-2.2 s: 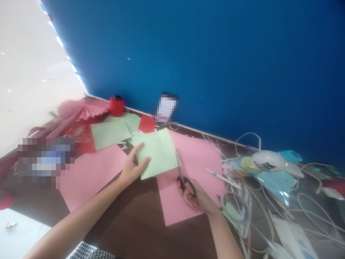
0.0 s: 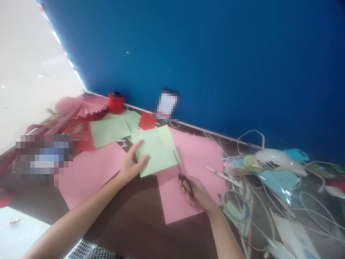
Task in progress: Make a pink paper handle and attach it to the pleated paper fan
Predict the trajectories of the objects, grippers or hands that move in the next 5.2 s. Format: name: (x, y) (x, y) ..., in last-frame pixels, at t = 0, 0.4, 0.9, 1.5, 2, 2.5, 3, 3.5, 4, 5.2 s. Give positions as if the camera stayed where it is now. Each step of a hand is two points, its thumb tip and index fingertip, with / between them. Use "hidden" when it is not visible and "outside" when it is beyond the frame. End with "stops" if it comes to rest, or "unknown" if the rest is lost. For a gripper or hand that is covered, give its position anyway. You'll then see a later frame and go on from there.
light green paper sheet: (156, 150) (157, 150) (158, 153) (159, 154) (157, 155) (157, 155) (157, 156) (157, 156) (157, 156) (160, 158)
left hand: (147, 155)/(142, 141) (148, 156)/(143, 142) (150, 159)/(145, 143) (150, 160)/(145, 143) (150, 162)/(153, 155) (150, 162)/(152, 152) (150, 162)/(152, 152) unknown

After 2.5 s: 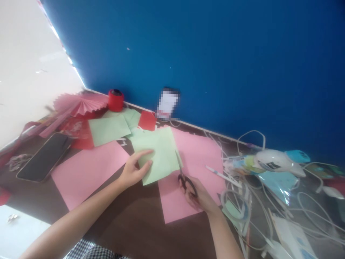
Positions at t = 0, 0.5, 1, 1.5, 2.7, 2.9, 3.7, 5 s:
light green paper sheet: (157, 154) (157, 155) (157, 155) (157, 155) (160, 158) stops

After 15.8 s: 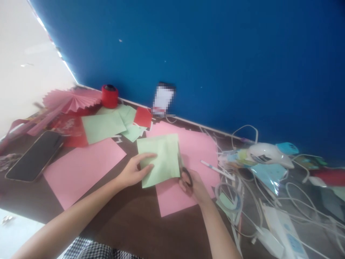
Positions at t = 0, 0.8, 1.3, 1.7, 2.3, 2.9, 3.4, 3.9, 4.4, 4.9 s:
right hand: (182, 170)/(185, 178) (181, 170)/(179, 172) stops

